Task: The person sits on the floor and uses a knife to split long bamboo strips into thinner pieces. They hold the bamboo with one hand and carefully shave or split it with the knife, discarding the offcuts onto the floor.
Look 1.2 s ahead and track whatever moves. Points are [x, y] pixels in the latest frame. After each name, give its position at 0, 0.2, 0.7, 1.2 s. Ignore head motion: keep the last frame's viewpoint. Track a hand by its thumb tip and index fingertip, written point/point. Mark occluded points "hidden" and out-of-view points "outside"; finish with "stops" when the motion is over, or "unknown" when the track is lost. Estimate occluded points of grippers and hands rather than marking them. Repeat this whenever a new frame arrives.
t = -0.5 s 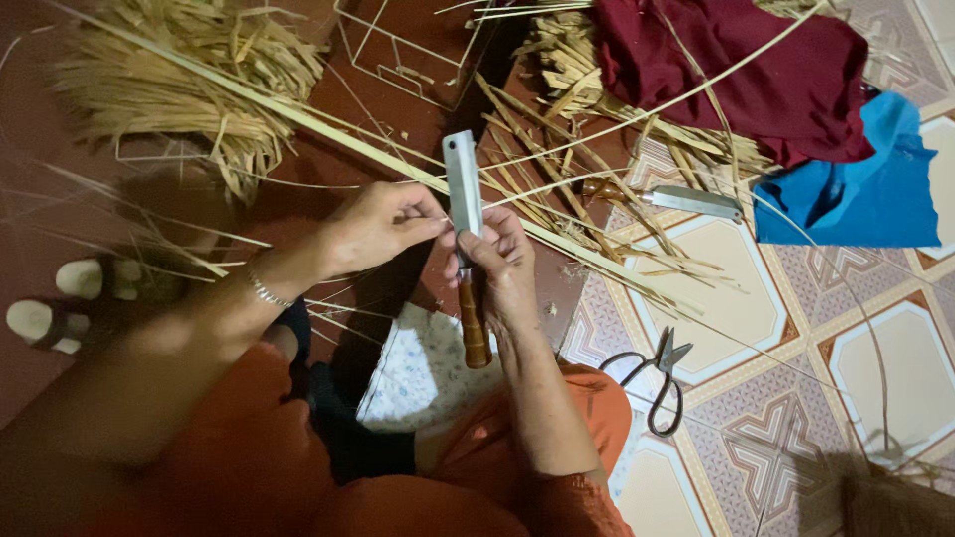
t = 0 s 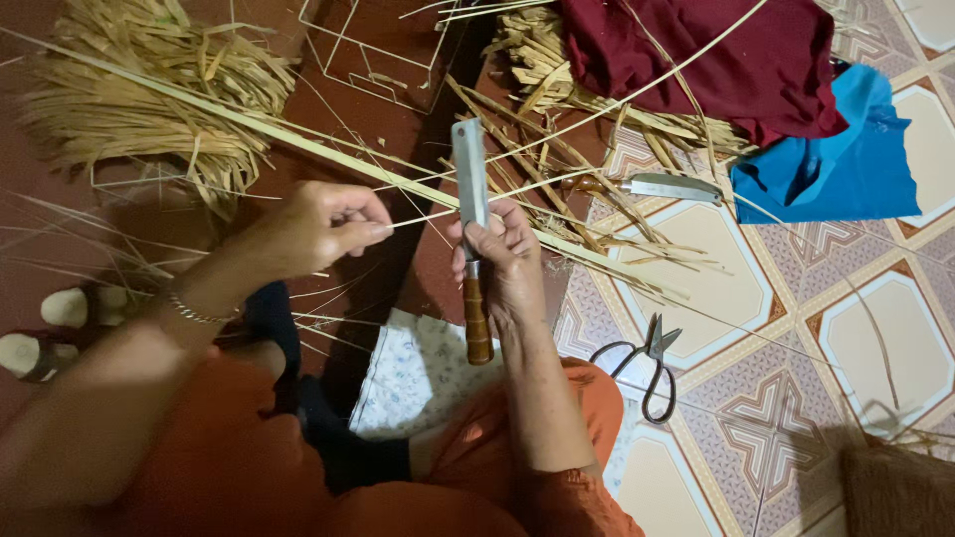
wooden-handled knife: [473, 239] [489, 234] [496, 235] [452, 247]
thin bamboo strip: [545, 182] [550, 186] [557, 189] [526, 187]
left hand: [384, 231]/[382, 233] [366, 227]/[362, 230] [347, 227]/[350, 215] [377, 236]/[374, 238]
right hand: [470, 225]/[479, 208] [489, 222]/[499, 207] [493, 220]/[507, 206] [448, 231]/[456, 215]

